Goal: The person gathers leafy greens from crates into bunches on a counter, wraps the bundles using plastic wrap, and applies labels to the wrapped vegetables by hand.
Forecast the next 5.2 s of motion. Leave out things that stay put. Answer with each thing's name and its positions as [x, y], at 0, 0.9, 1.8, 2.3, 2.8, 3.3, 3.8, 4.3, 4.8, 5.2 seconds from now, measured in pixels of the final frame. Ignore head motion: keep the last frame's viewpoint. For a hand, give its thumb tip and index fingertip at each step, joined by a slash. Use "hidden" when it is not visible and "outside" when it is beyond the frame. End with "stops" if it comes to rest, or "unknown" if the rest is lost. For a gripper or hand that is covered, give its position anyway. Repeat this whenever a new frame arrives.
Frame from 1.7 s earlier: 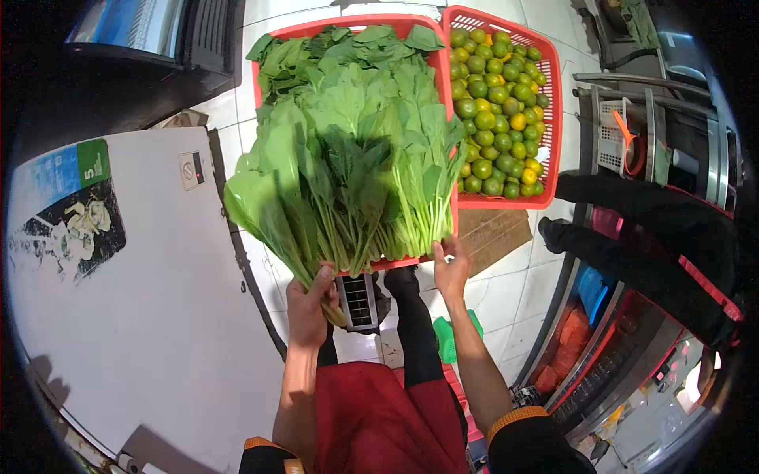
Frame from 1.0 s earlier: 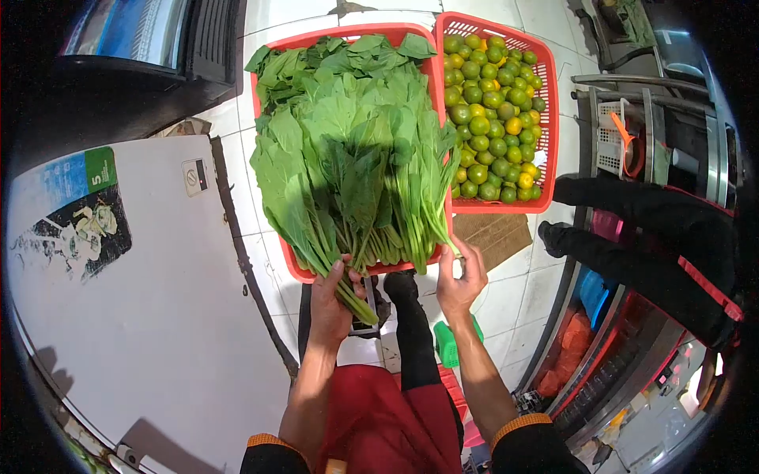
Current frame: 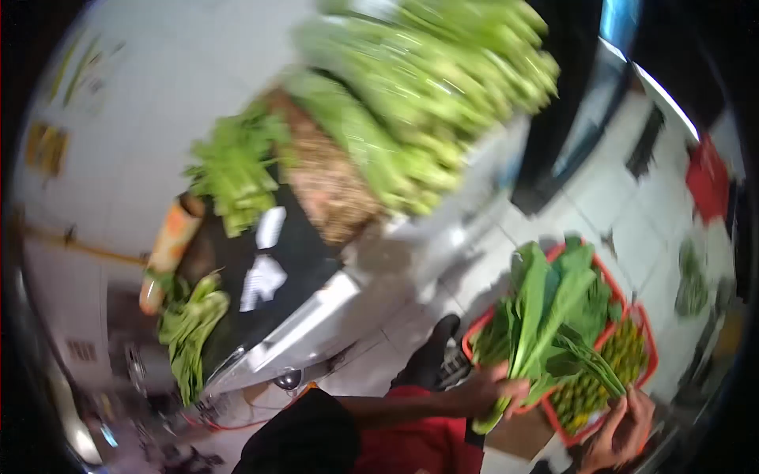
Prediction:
bunch of leafy greens: [536, 326] [176, 324] [217, 328] stops
large bundle of leafy greens: hidden hidden hidden [545, 356] [573, 358] [573, 360] [568, 361] [567, 363] [576, 374] [572, 378]
single leafy green stalk: [593, 361] [181, 201] hidden hidden hidden hidden hidden hidden hidden hidden
thin leafy green stalk: hidden hidden hidden [505, 333] [527, 331] [544, 307] [168, 39] hidden hidden hidden
small leafy green stalk: hidden hidden hidden hidden hidden hidden hidden hidden [487, 312] [522, 298]
left hand: [525, 384]/[528, 389] [164, 305]/[180, 308] [488, 354]/[483, 350] [488, 357]/[484, 350] [506, 361]/[505, 366] [499, 346]/[496, 331] [156, 201]/[110, 163] [276, 202]/[267, 186] [486, 336]/[480, 334] [492, 319]/[488, 316]
right hand: [627, 402]/[631, 389] [213, 238]/[204, 225] [505, 383]/[505, 384] [507, 374]/[509, 376] [538, 395]/[547, 395] [537, 392]/[547, 388] [541, 393]/[547, 392] [547, 397]/[555, 393] [555, 410]/[561, 407] [546, 413]/[552, 412]

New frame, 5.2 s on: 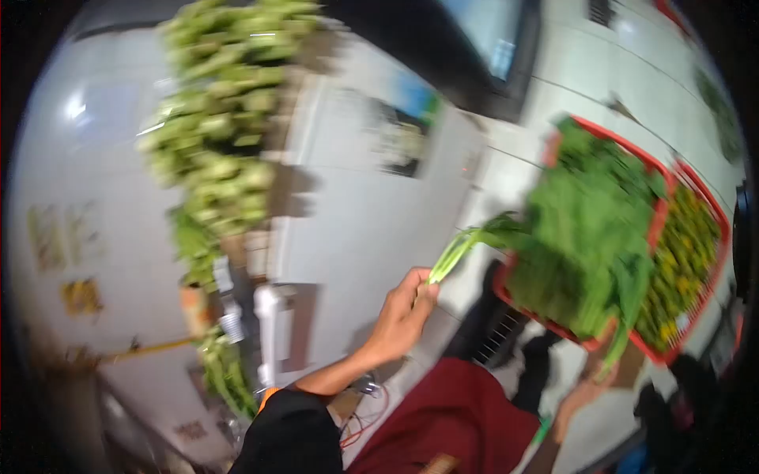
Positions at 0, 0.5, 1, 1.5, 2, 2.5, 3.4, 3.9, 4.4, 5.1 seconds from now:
large bundle of leafy greens: [629, 302] [616, 289] [494, 261] [481, 257] [525, 245] [537, 233] [554, 247] [553, 251] [532, 236] [528, 242]
small leafy green stalk: [474, 241] [147, 215] hidden hidden hidden hidden hidden hidden hidden hidden
left hand: [432, 286]/[435, 282] [155, 255]/[160, 253] [492, 321]/[498, 301] [481, 279]/[486, 280] [530, 270]/[530, 267] [527, 277]/[541, 271] [553, 290]/[559, 270] [553, 295]/[555, 276] [533, 280]/[535, 262] [530, 273]/[538, 264]
right hand: [603, 361]/[614, 354] [598, 337]/[609, 322] [517, 359]/[530, 344] [532, 294]/[544, 292] [535, 323]/[543, 317] [589, 330]/[599, 326] [592, 325]/[599, 325] [595, 325]/[604, 323] [588, 318]/[599, 313] [592, 322]/[607, 311]

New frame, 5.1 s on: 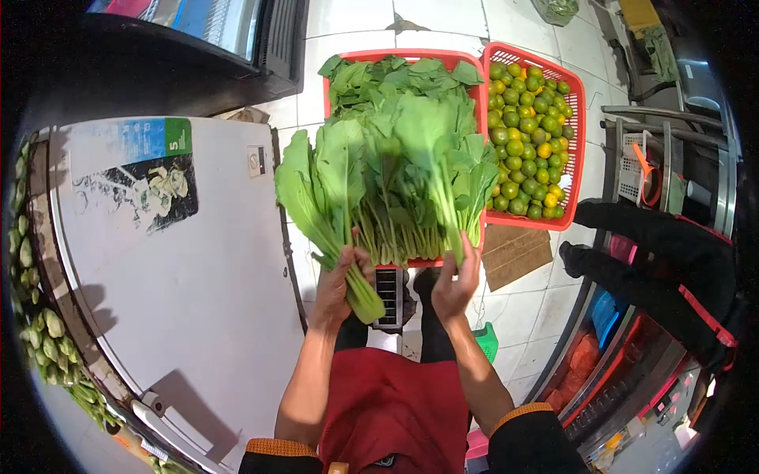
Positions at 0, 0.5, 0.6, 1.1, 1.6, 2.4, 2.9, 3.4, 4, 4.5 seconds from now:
large bundle of leafy greens: [327, 216] [356, 208] [371, 201] hidden [202, 466] [199, 451] [197, 456] [203, 452] [165, 462] hidden
left hand: [344, 247]/[354, 229] [393, 272]/[407, 265] [433, 335]/[446, 307] unknown
right hand: [450, 254]/[461, 234] [410, 349]/[427, 302] [432, 409]/[474, 334] unknown

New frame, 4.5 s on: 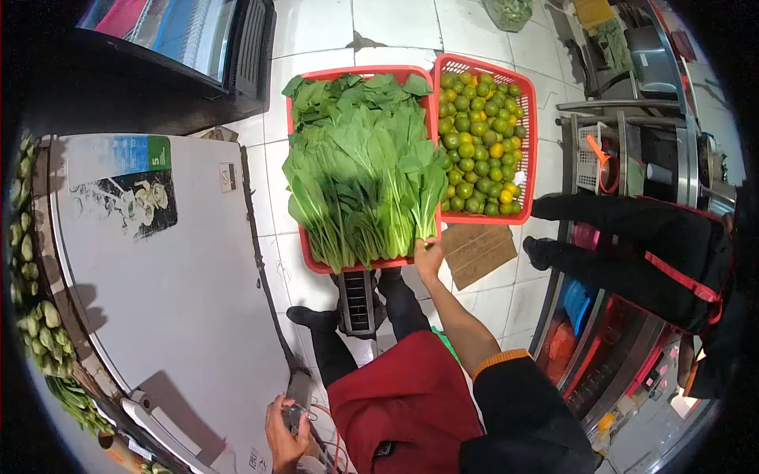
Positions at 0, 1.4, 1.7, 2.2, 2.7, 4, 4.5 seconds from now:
small bunch of leafy greens: [425, 196] [200, 387] [240, 384] [179, 470] hidden hidden hidden
single leafy green stalk: hidden [420, 201] [424, 201] [402, 306] hidden hidden hidden
left hand: [304, 416]/[280, 393] [263, 408]/[257, 393] [295, 400]/[290, 386] outside unknown
right hand: [417, 239]/[428, 238] [413, 233]/[424, 233] [422, 228]/[427, 231] [449, 350]/[451, 324] unknown

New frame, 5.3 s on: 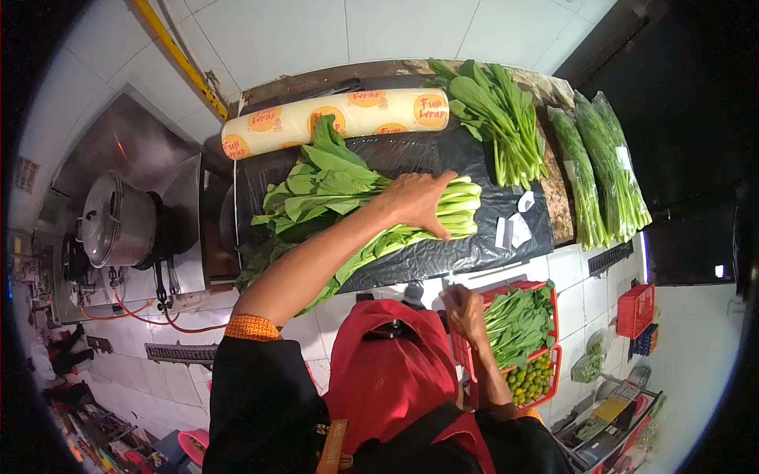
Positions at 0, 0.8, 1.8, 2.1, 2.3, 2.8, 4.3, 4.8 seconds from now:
large bundle of leafy greens: [368, 216] [370, 200] [349, 205] [341, 193] [335, 188] [335, 179] [353, 202] [329, 190]
left hand: [444, 239]/[449, 174] [425, 140]/[425, 174] [357, 150]/[336, 173] [253, 147]/[247, 145] [310, 224]/[290, 222] [236, 112]/[236, 114] [319, 172]/[315, 178] [362, 205]/[358, 144]
right hand: [447, 292]/[452, 295] [460, 135]/[448, 139] [435, 194]/[407, 151] [437, 188]/[400, 151] [438, 182]/[400, 150] [437, 192]/[400, 152] [410, 208]/[387, 167] [408, 195]/[376, 153]

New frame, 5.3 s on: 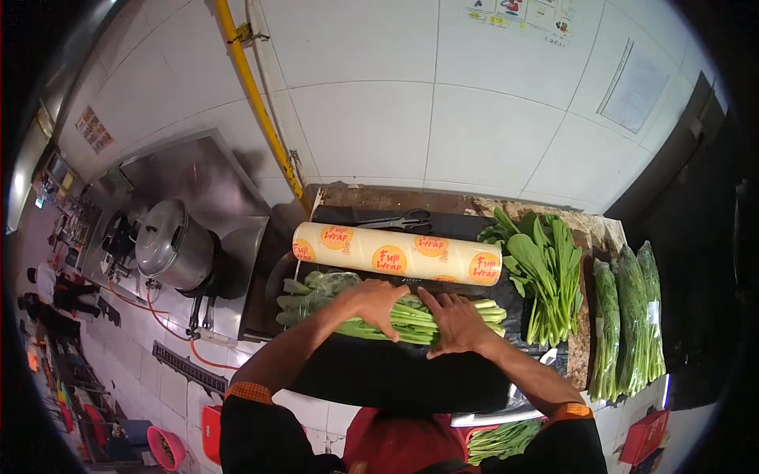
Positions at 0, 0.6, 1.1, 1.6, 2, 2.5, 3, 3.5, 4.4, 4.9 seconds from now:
large bundle of leafy greens: [394, 313] [388, 315] [381, 304] [374, 298] [379, 299] [393, 308] [398, 305] [397, 296] [399, 299] [399, 292]
left hand: [391, 338]/[404, 290] [357, 335]/[371, 286] [333, 318]/[336, 293] [303, 299]/[297, 312] [320, 299]/[310, 281] [367, 330]/[378, 280] [359, 324]/[373, 292] [375, 317]/[371, 272] [413, 319]/[414, 294] [442, 308]/[418, 275]
right hand: [433, 348]/[427, 295] [437, 339]/[426, 293] [439, 324]/[424, 290] [436, 320]/[421, 288] [435, 320]/[421, 286] [437, 330]/[426, 293] [438, 322]/[421, 296] [433, 313]/[418, 297] [429, 266]/[416, 221] [429, 262]/[421, 218]

